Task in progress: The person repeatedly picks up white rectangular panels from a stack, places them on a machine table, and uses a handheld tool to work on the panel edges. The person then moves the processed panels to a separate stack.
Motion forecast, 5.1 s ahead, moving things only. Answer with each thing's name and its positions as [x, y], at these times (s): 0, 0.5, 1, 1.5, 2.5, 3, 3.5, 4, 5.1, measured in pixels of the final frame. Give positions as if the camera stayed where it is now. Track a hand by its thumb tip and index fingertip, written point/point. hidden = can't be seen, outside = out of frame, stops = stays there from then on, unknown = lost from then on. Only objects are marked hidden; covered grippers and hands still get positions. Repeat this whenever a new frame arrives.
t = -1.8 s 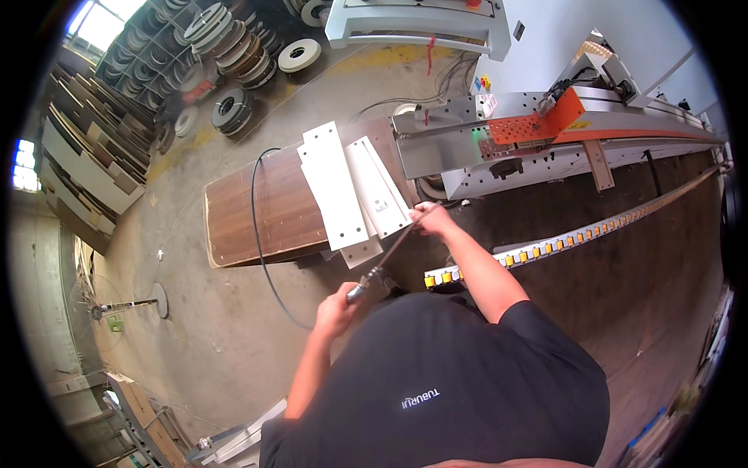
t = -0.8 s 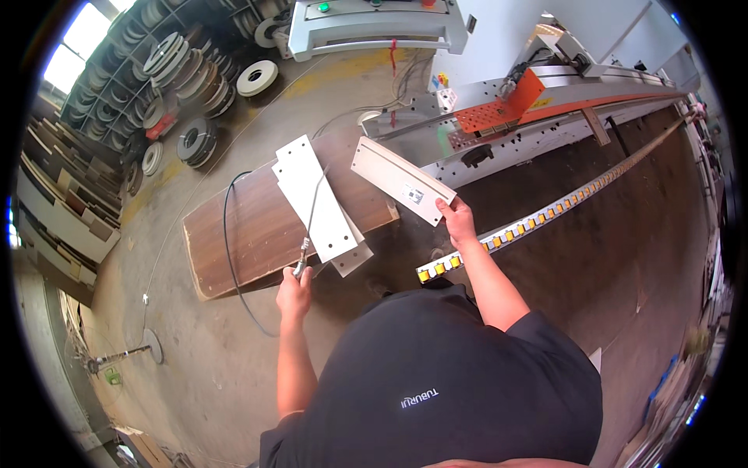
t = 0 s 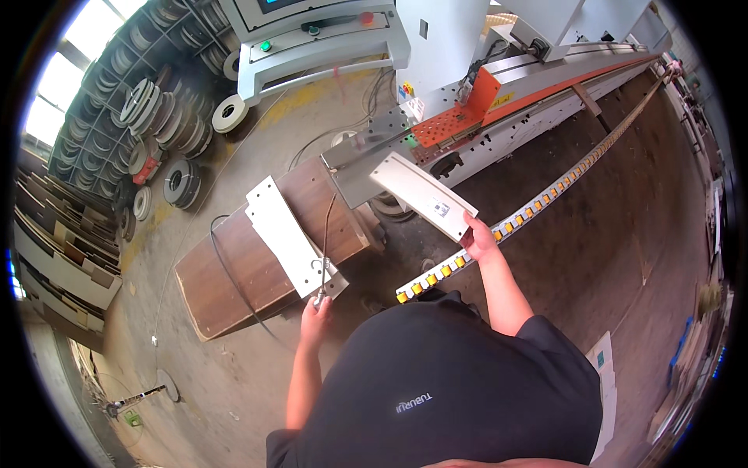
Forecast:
metal spray gun with long nozzle and hose: [323, 278] [374, 286] [393, 279] [392, 290] [270, 327] [283, 309] [331, 284] [361, 276] [404, 279]
white drilled panel with label: [423, 195] [436, 166] [476, 150] [501, 139] [598, 86] stops
white rectangular drilled panel: [286, 238] [286, 238] [286, 238] [286, 238] [277, 246] [339, 212] [411, 199] [440, 163] [508, 136]
left hand: [331, 300]/[329, 307] [371, 316]/[365, 317] [395, 310]/[392, 311] [389, 312]/[386, 313] [278, 341]/[273, 342] [297, 326]/[286, 330] [330, 300]/[316, 299] [363, 294]/[350, 293] [402, 301]/[388, 298]
right hand: [465, 212]/[458, 209] [449, 191]/[447, 189] [485, 172]/[478, 171] [518, 164]/[511, 167] [325, 269]/[321, 232] [396, 250]/[401, 213] [443, 244]/[451, 213] [448, 216]/[457, 188] [497, 168]/[509, 149]

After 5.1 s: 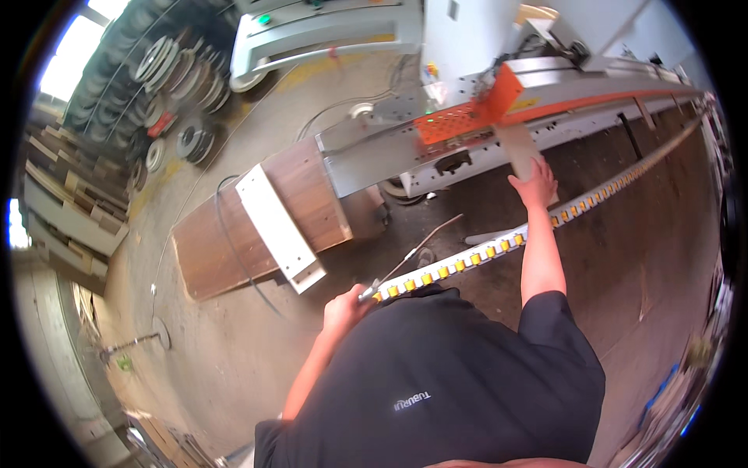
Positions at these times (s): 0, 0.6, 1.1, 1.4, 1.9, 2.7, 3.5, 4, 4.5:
metal spray gun with long nozzle and hose: [382, 280] [304, 306] [253, 306] [221, 311] [300, 322] [345, 277] [380, 283] [353, 295] [252, 300]
white rectangular drilled panel: [522, 154] [639, 125] stops
white rectangular drilled panel: [276, 222] [270, 224] [277, 227] [271, 231] [306, 228] [446, 178] [505, 157] [513, 172] [513, 172]
white rectangular drilled panel: [306, 277] [306, 277] [306, 277] [306, 277] [306, 277] [306, 277] [306, 277] [306, 277] [308, 218]
left hand: [375, 302]/[363, 295] [310, 321]/[306, 317] [258, 323]/[246, 324] [233, 323]/[225, 327] [286, 332]/[276, 325] [340, 294]/[330, 289] [373, 301]/[363, 293] [348, 312]/[338, 305] [262, 315]/[253, 318]
right hand: [510, 178]/[528, 160] [289, 272]/[286, 228] [338, 247]/[329, 211] [332, 249]/[327, 215] [371, 258]/[374, 223] [453, 220]/[469, 196] [500, 197]/[516, 175] [352, 230]/[355, 191] [361, 245]/[356, 218]

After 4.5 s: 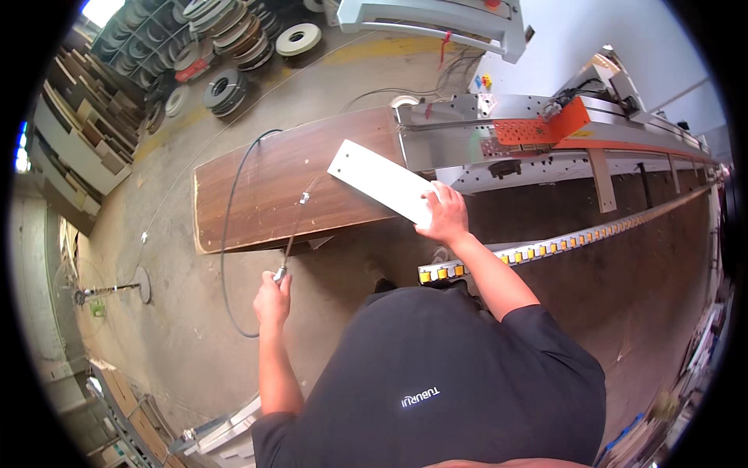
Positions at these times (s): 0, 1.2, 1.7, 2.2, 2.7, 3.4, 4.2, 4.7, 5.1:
metal spray gun with long nozzle and hose: [285, 260] [384, 245] [408, 246] [427, 250] [427, 265] [449, 343] [408, 347] [397, 95] [443, 62]
white rectangular drilled panel: [383, 181] [508, 177] [524, 178] [556, 177] [654, 200] stops
left hand: [295, 278]/[281, 280] [378, 266]/[364, 258] [401, 264]/[387, 257] [421, 268]/[408, 258] [412, 272]/[410, 258] [434, 343]/[444, 330] [394, 335]/[399, 329] [400, 94]/[402, 90] [445, 55]/[436, 55]
right hand: [421, 222]/[426, 194] [498, 224]/[516, 205] [511, 215]/[527, 197] [549, 206]/[562, 192] [558, 299]/[553, 292] [363, 385]/[356, 382] [441, 420]/[434, 416] [418, 382]/[414, 383] [427, 396]/[422, 395]

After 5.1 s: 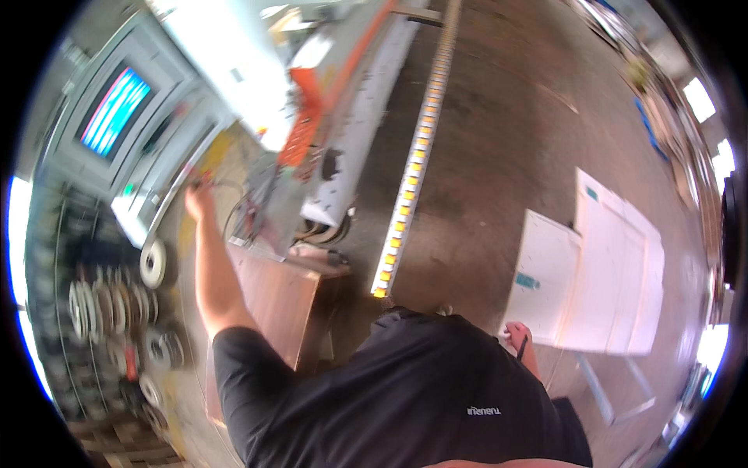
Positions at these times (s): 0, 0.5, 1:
left hand: [203, 179]/[201, 185] [357, 200]/[355, 194] [486, 227]/[484, 222]
right hand: [508, 323]/[505, 327] [494, 333]/[490, 336] [542, 289]/[537, 292]

